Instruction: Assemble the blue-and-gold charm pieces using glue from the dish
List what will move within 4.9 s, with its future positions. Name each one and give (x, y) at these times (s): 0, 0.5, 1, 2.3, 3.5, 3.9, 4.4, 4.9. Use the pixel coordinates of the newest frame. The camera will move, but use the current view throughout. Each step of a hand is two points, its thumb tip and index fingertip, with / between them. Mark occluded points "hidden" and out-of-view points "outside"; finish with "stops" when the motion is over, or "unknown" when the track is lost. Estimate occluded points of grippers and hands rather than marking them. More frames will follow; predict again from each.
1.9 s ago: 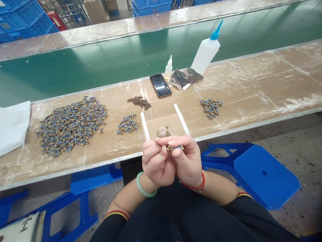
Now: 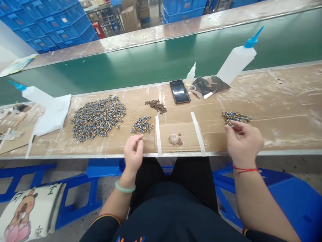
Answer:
blue-and-gold charm: hidden (133, 132) (134, 134) (178, 148) (181, 154) (192, 148) (192, 147) (200, 126)
left hand: (139, 139)/(143, 136) (132, 134)/(133, 132) (130, 135)/(131, 135) (174, 150)/(175, 150) (180, 153)/(178, 161) (151, 116)/(153, 117) (154, 113)/(157, 115) (204, 155)/(198, 155)
right hand: (225, 127)/(229, 123) (221, 133)/(218, 132) (221, 133)/(218, 133) (179, 151)/(175, 149) (179, 156)/(175, 154) (191, 148)/(186, 147) (191, 149)/(189, 147) (202, 126)/(198, 125)

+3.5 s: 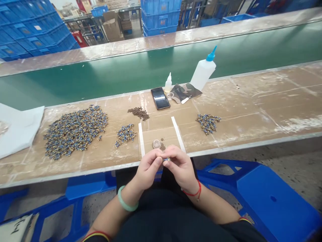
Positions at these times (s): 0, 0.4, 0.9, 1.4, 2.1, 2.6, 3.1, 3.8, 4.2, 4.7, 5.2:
blue-and-gold charm: (166, 159) (177, 152) (177, 151) (182, 130) (193, 132) (192, 133) (184, 136) (178, 138) (174, 142) (175, 142) (172, 143)
small brown charm part: hidden hidden hidden hidden hidden hidden hidden (140, 151) (148, 157) (152, 158) (157, 154)
left hand: (164, 159)/(164, 167) (138, 123)/(140, 124) (141, 120)/(144, 122) (188, 158)/(183, 158) (195, 163)/(188, 155) (199, 166)/(191, 165) (184, 171)/(176, 164) (137, 152)/(143, 154) (145, 157)/(148, 156) (150, 157)/(153, 158) (158, 156)/(159, 156)
right hand: (164, 161)/(161, 160) (176, 152)/(172, 151) (176, 153)/(174, 151) (183, 130)/(181, 129) (190, 133)/(193, 130) (187, 133)/(191, 130) (181, 136)/(181, 134) (174, 138)/(173, 137) (169, 142)/(171, 143) stops

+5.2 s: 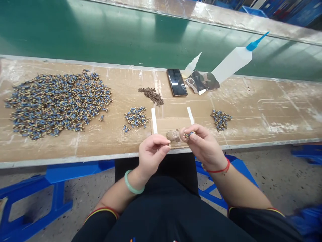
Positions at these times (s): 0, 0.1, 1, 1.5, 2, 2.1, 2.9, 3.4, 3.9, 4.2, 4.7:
blue-and-gold charm: (188, 135) (188, 138) (186, 150) (186, 151) (186, 152) (186, 151) (191, 148) (201, 146) (202, 149) (203, 152) (215, 149)
small brown charm part: (170, 145) (176, 145) (179, 150) (178, 151) (177, 151) hidden hidden hidden hidden hidden hidden
left hand: (171, 147)/(170, 146) (177, 147)/(175, 146) (180, 156)/(178, 152) (180, 156)/(178, 152) (178, 156)/(179, 155) (175, 156)/(181, 151) (178, 158)/(191, 147) (184, 164)/(189, 140) (183, 162)/(193, 144) (185, 162)/(199, 143) (192, 170)/(205, 137)
right hand: (189, 135)/(185, 135) (192, 138)/(187, 138) (188, 151)/(187, 148) (188, 153)/(185, 149) (189, 154)/(186, 150) (189, 152)/(186, 148) (194, 149)/(188, 144) (203, 149)/(201, 144) (206, 154)/(206, 149) (204, 156)/(206, 150) (214, 152)/(220, 143)

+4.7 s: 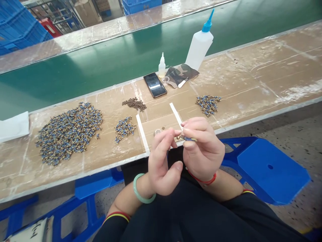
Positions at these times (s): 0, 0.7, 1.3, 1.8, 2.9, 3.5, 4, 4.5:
blue-and-gold charm: (186, 138) (185, 142) (178, 144) (175, 139) (174, 139) (170, 150) (162, 146) (161, 155)
small brown charm part: hidden hidden hidden (166, 137) (146, 138) stops
small white-handled blade: (183, 83) (183, 83) (183, 83) (183, 83) (183, 83) (183, 83) (188, 100) (198, 133)
left hand: (180, 164)/(171, 131) (180, 166)/(178, 138) (173, 146)/(178, 143) (162, 138)/(166, 139) (173, 147)/(175, 135) (171, 151)/(170, 151) (165, 146)/(163, 152) (164, 154)/(163, 160)
right hand: (185, 142)/(180, 132) (188, 147)/(186, 142) (180, 152)/(179, 145) (179, 142)/(177, 137) (180, 141)/(179, 141) (185, 95)/(181, 95) (171, 75)/(180, 79) (191, 142)/(190, 145)

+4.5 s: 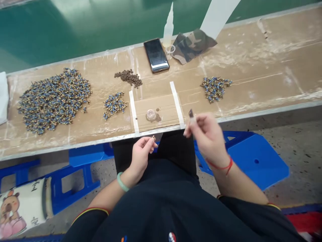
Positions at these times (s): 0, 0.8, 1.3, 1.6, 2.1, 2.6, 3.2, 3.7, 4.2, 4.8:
small white-handled blade: (192, 118) (160, 137) (160, 137) (160, 136) (159, 137) (159, 137) (156, 136) stops
right hand: (184, 128)/(184, 131) (161, 139)/(160, 142) (161, 139)/(160, 141) (161, 139)/(160, 142) (160, 139)/(159, 143) (160, 139)/(159, 143) (160, 139)/(160, 145) (159, 139)/(158, 143) (159, 139)/(159, 144) (160, 139)/(162, 146)

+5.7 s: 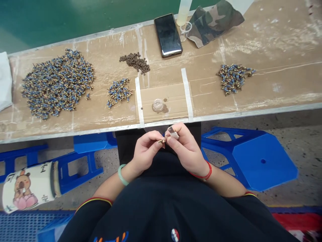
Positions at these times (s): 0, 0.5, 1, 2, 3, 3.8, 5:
blue-and-gold charm: (163, 141) (156, 141) (149, 123) (159, 139) (172, 128) (171, 125) (186, 93)
small brown charm part: (142, 108) (142, 108) (142, 108) (142, 108) hidden (144, 115) hidden
small white-handled blade: (174, 133) (189, 103) (205, 38) stops
left hand: (164, 143)/(164, 142) (156, 143)/(159, 142) (151, 125)/(151, 124) (157, 138)/(157, 145) (139, 109)/(138, 115) (146, 114)/(141, 119) (179, 130)/(183, 128)
right hand: (169, 137)/(169, 140) (187, 109)/(186, 112) (166, 111)/(162, 105) (156, 145)/(154, 138) (169, 128)/(167, 128) (168, 125)/(165, 126) (189, 89)/(184, 91)

